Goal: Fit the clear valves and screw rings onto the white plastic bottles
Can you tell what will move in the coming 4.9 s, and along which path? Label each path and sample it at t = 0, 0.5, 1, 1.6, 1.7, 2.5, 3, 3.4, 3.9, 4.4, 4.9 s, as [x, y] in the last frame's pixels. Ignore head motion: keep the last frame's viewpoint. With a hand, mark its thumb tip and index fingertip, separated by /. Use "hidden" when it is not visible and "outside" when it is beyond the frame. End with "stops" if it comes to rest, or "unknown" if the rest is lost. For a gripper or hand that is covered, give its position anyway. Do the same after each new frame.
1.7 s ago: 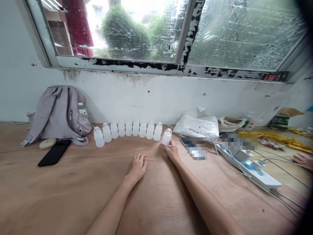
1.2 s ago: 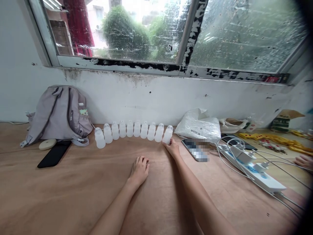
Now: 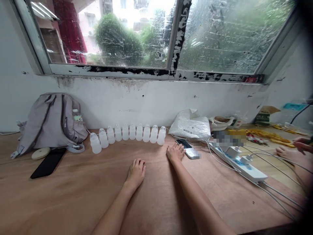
left hand: [144, 166]/[146, 164] [145, 167]/[146, 164] [144, 167]/[146, 164] [144, 167]/[146, 163] [144, 167]/[146, 164] [144, 167]/[146, 163] [144, 167]/[146, 163] [144, 167]/[146, 163] [132, 160]/[133, 158] [133, 164]/[134, 157] [102, 151]/[92, 148]
right hand: [170, 146]/[177, 143] [171, 147]/[179, 144] [171, 147]/[180, 144] [172, 146]/[179, 142] [174, 146]/[181, 141] [181, 147]/[191, 144] [185, 152]/[191, 146] [183, 149]/[186, 146] [145, 162]/[143, 157] stops

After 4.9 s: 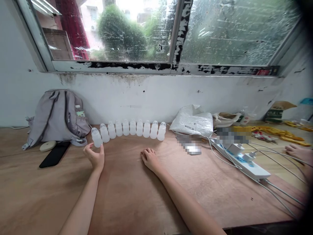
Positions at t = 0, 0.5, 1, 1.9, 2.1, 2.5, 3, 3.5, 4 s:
white plastic baby bottle: [97, 138] [97, 139] [119, 146] [138, 167] [138, 166] [138, 165] [137, 162] [135, 162] [140, 167]
clear dome bottle cap: [94, 131] [94, 131] [120, 132] [145, 156] [146, 155] [148, 152] [166, 145] [164, 144] [163, 146]
white screw ring: hidden hidden hidden hidden hidden hidden [142, 151] [140, 152] [144, 159]
left hand: [103, 145]/[94, 142] [104, 143]/[90, 140] [120, 149]/[118, 147] [138, 162]/[141, 168] [135, 159]/[143, 166] [135, 159]/[144, 166] [134, 160]/[140, 164] [137, 162]/[136, 159] [141, 173]/[141, 161]
right hand: [143, 155]/[142, 154] [143, 155]/[141, 154] [147, 148]/[144, 150] [147, 146]/[147, 149] [149, 145]/[147, 147] [151, 146]/[149, 148] [161, 144]/[166, 141] [155, 144]/[155, 140] [143, 152]/[143, 153]

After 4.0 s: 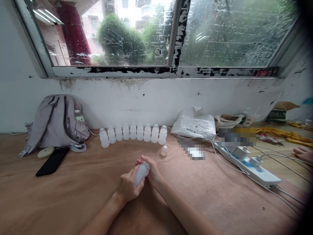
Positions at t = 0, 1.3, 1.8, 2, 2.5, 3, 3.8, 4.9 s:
white plastic baby bottle: [141, 174] [134, 171] [104, 151] [95, 151] stops
white screw ring: [145, 165] [144, 160] [147, 157] [146, 159] [144, 164] [137, 166] [133, 168] [119, 156]
clear silicone nipple valve: hidden [148, 157] [151, 155] [150, 157] [145, 160] [140, 163] [135, 167] [141, 156]
left hand: [143, 181]/[142, 167] [131, 164]/[136, 170] [110, 155]/[106, 152] [100, 154]/[95, 152] [101, 150]/[94, 145] [137, 172]/[138, 161] [136, 171]/[136, 162] [121, 163]/[121, 160]
right hand: [144, 157]/[144, 158] [149, 153]/[148, 156] [152, 153]/[152, 150] [150, 154]/[150, 151] [144, 160]/[144, 160] [140, 162]/[139, 162] [138, 167]/[137, 168] [142, 157]/[143, 157]

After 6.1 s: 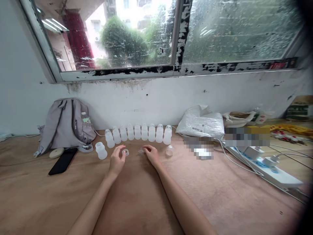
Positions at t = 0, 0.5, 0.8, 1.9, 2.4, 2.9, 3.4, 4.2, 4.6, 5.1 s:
white plastic baby bottle: [110, 139] [110, 140] [111, 138] [142, 170] [144, 175] [141, 177] [142, 176] [141, 180] [141, 178] [139, 176]
clear dome bottle cap: [108, 131] hidden hidden [144, 155] [147, 157] [146, 159] [147, 159] [155, 151] [161, 150] [163, 150]
clear silicone nipple valve: hidden hidden hidden hidden hidden hidden hidden [151, 162] [148, 159] [146, 157]
left hand: [124, 150]/[125, 145] [110, 133]/[109, 130] [110, 135]/[107, 129] [147, 165]/[145, 162] [152, 173]/[149, 167] [149, 175]/[147, 171] [150, 172]/[149, 169] [148, 175]/[151, 175] [147, 173]/[149, 171] [146, 171]/[148, 169]
right hand: [145, 148]/[142, 147] [150, 151]/[147, 150] [151, 153]/[149, 154] [148, 153]/[146, 149] [148, 155]/[147, 152] [145, 158]/[147, 154] [147, 156]/[148, 154] [152, 153]/[154, 146] [161, 150]/[160, 146] [162, 150]/[163, 145]

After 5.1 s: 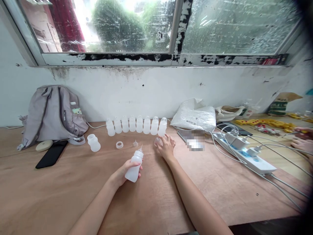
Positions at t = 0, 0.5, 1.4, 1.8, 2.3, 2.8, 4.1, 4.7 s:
white plastic baby bottle: [134, 168] [139, 167] [135, 165] [135, 165] [138, 164] [136, 168] [135, 162] [82, 153]
clear dome bottle cap: [158, 142] [148, 142] [152, 144] [158, 143] stops
white screw ring: [138, 154] [140, 153] [136, 152] [136, 152] [143, 155] [138, 154] [144, 147] [144, 150]
clear silicone nipple valve: [141, 149] [139, 148] [136, 146] [136, 147] [138, 148] [140, 149] [147, 144] [148, 149]
left hand: [140, 162]/[142, 161] [147, 165]/[142, 158] [144, 161]/[138, 157] [143, 161]/[138, 156] [143, 167]/[139, 158] [143, 165]/[141, 162] [139, 159]/[136, 153] [90, 149]/[76, 151]
right hand: [157, 142]/[158, 137] [137, 149]/[135, 144] [154, 144]/[150, 139] [159, 141]/[156, 137] [137, 153]/[143, 158] [137, 152]/[138, 147] [150, 143]/[147, 142] [148, 145]/[147, 145]

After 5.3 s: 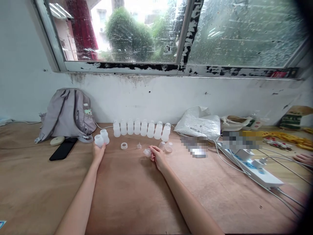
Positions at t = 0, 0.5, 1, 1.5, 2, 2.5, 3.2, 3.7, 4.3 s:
white screw ring: [147, 153] [147, 152] [141, 154] [138, 156] [136, 158] [130, 152] [115, 148] [118, 146] hidden
clear silicone nipple valve: [150, 151] [150, 152] [143, 153] [141, 155] [139, 157] [146, 148] stops
left hand: [105, 143]/[98, 140] [108, 141]/[95, 136] [144, 157]/[141, 148] [142, 160]/[140, 152] [140, 162]/[139, 155] [133, 155]/[129, 149] [117, 150]/[116, 147] [118, 150]/[118, 144] [123, 149]/[123, 143]
right hand: [151, 147]/[149, 148] [150, 148]/[150, 148] [146, 151]/[145, 150] [141, 153]/[142, 155] [139, 155]/[141, 158] [146, 150]/[148, 150] [146, 148]/[144, 144] [146, 148]/[144, 144] [148, 146]/[147, 144]

